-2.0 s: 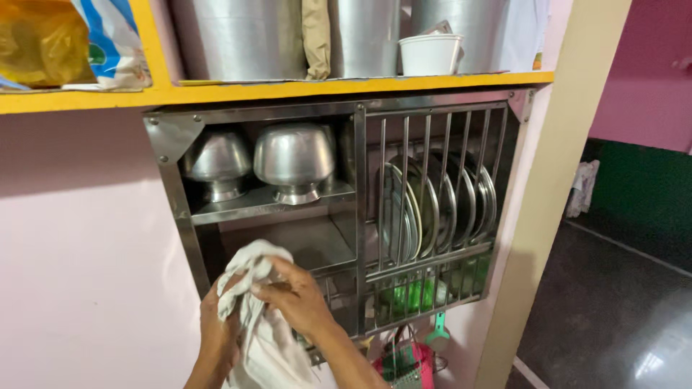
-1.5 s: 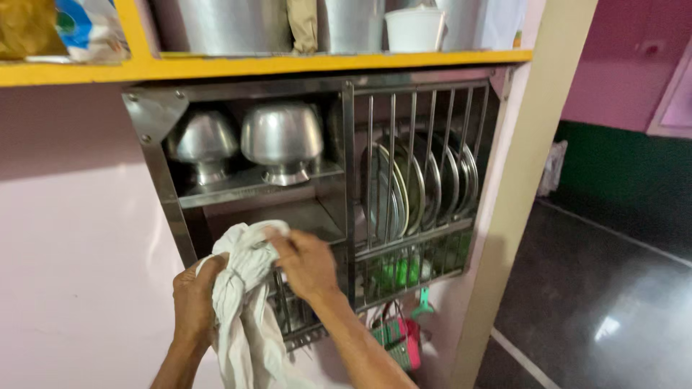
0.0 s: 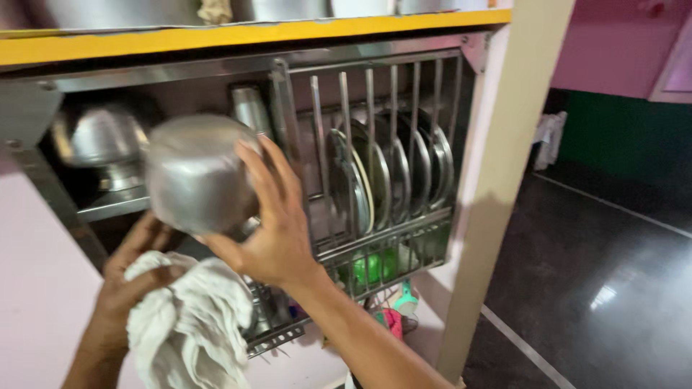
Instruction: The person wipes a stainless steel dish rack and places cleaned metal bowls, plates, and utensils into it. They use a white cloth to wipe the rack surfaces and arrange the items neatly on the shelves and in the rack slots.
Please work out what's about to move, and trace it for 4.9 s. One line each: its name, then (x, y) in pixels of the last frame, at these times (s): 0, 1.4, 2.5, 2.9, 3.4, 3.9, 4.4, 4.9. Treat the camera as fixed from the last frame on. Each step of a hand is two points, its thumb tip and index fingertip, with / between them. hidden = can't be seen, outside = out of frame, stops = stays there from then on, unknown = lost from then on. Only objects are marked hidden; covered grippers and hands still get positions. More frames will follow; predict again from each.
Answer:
white cloth: (189, 322) (119, 352) (122, 308) (154, 315) (201, 369) (193, 345) (188, 301) (191, 296)
wide steel pot with flared rim: (203, 176) (145, 237) hidden hidden (138, 223) stops
round steel pot with flared rim: (103, 143) (103, 143) (45, 138) (110, 150) (174, 244) (209, 225) (208, 203) (220, 212)
left hand: (168, 273)/(164, 207) (118, 283)/(91, 241) (67, 224)/(29, 168) (114, 242)/(75, 179) (180, 311)/(179, 272) (185, 282)/(170, 242) (143, 235)/(133, 233) (137, 225)/(144, 235)
right hand: (203, 236)/(246, 153) (140, 242)/(165, 222) (19, 175)/(96, 91) (100, 196)/(163, 92) (169, 298)/(226, 193) (192, 253)/(252, 191) (187, 215)/(241, 182) (202, 225)/(240, 196)

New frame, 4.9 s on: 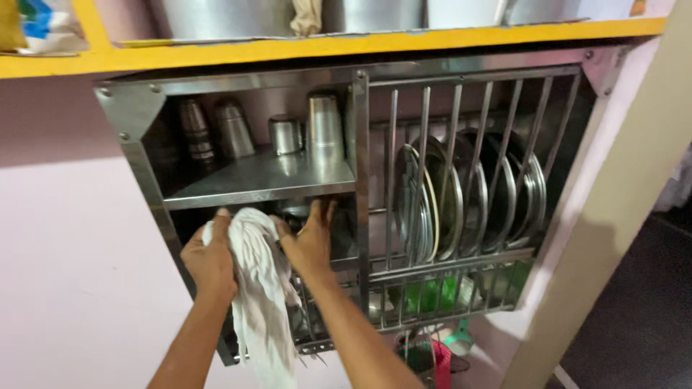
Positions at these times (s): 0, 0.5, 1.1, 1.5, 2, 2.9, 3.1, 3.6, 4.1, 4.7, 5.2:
white cloth: (257, 286) (208, 282) outside hidden hidden hidden hidden hidden hidden hidden hidden
left hand: (224, 211)/(229, 220) (198, 298)/(190, 261) outside unknown
right hand: (278, 219)/(317, 197) (211, 288)/(211, 253) outside unknown

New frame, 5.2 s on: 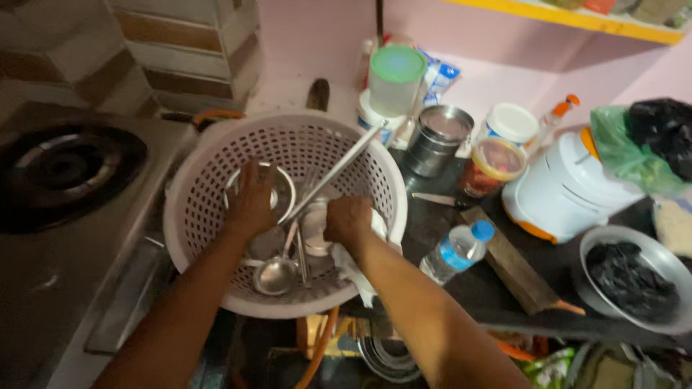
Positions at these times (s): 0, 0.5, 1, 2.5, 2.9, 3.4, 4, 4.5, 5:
white cloth: (357, 265) (352, 260) (358, 243) outside hidden hidden hidden hidden hidden
embossed steel bowl: (261, 194) (251, 208) (239, 127) outside hidden hidden hidden hidden hidden
left hand: (278, 217)/(274, 171) (244, 185)/(237, 179) (227, 153)/(231, 150) outside unknown
right hand: (329, 241)/(337, 216) (333, 218)/(343, 210) (352, 178)/(366, 176) unknown

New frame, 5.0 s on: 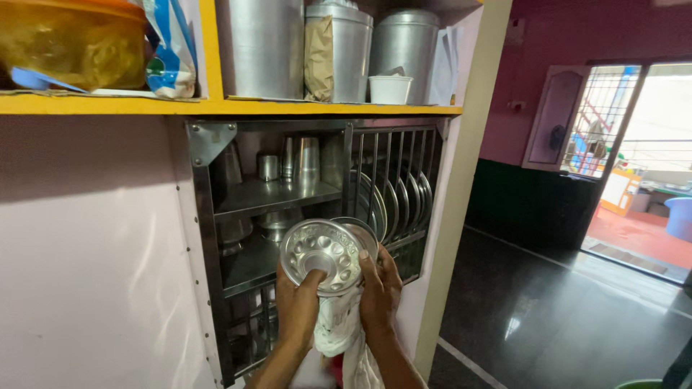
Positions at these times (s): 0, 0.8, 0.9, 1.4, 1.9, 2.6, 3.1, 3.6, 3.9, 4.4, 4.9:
white cloth: (339, 327) (339, 279) (341, 266) (330, 241) (330, 224) (295, 201) (281, 231) (294, 270) (293, 267) (304, 255) (184, 341)
embossed steel bowl: (320, 257) (310, 214) (305, 190) (237, 197) (240, 197) (240, 197) (240, 197) (234, 200) (232, 199) (258, 206) (258, 206)
small rimmed steel plate: (360, 238) (334, 211) (326, 203) (306, 179) (293, 174) (222, 183) (220, 190) (224, 188) (223, 186) (254, 194) (254, 194)
left hand: (324, 270)/(295, 248) (291, 238)/(275, 203) (276, 218)/(269, 174) (222, 220)/(244, 189) (225, 205)/(195, 155) (216, 207)/(211, 173) (230, 209)/(215, 176) (225, 210)/(218, 172) (225, 207)/(221, 170) (265, 212)/(247, 187) (137, 360)/(126, 329)
right hand: (365, 256)/(370, 243) (345, 224)/(351, 205) (345, 214)/(350, 191) (329, 192)/(338, 167) (315, 186)/(318, 159) (236, 187)/(214, 157) (237, 203)/(237, 181) (254, 229)/(246, 214) (258, 222)/(249, 204) (269, 204)/(264, 194) (214, 350)/(196, 275)

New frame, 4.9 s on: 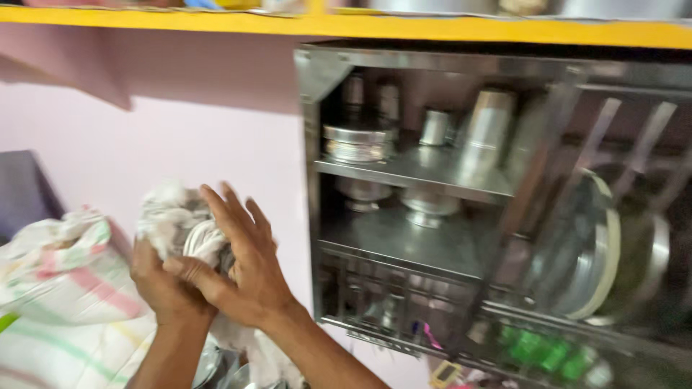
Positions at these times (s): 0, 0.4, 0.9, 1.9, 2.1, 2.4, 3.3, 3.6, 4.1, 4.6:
white cloth: (189, 238) outside outside outside hidden hidden outside outside stops
left hand: (153, 229)/(175, 204) outside outside outside outside unknown
right hand: (176, 261)/(213, 188) outside/(12, 222) outside outside outside outside outside outside outside outside

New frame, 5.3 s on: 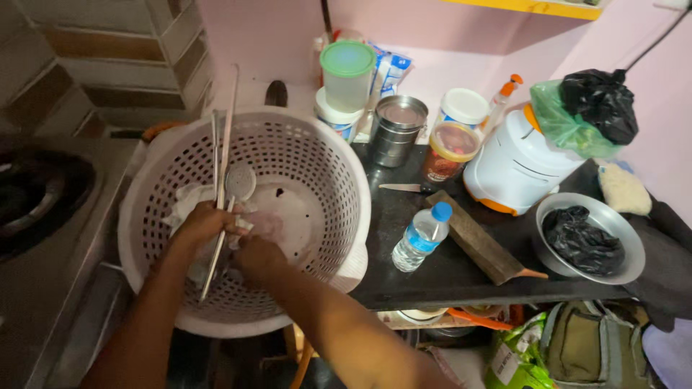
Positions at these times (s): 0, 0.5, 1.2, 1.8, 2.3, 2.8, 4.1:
bunch of steel utensils (ladle, spatula, skimmer): (223, 200) (226, 200) (234, 199) (236, 194) (352, 226) outside hidden
small steel spoons: hidden hidden hidden (281, 257) (346, 190) outside hidden
left hand: (232, 221)/(241, 212) (232, 228)/(232, 223) (244, 226)/(242, 214) (232, 188)/(242, 197) (298, 166)/(323, 164) outside unknown
right hand: (248, 284)/(243, 267) (244, 285)/(239, 271) (245, 286)/(240, 276) (258, 247)/(252, 242) (352, 155)/(335, 150) outside unknown

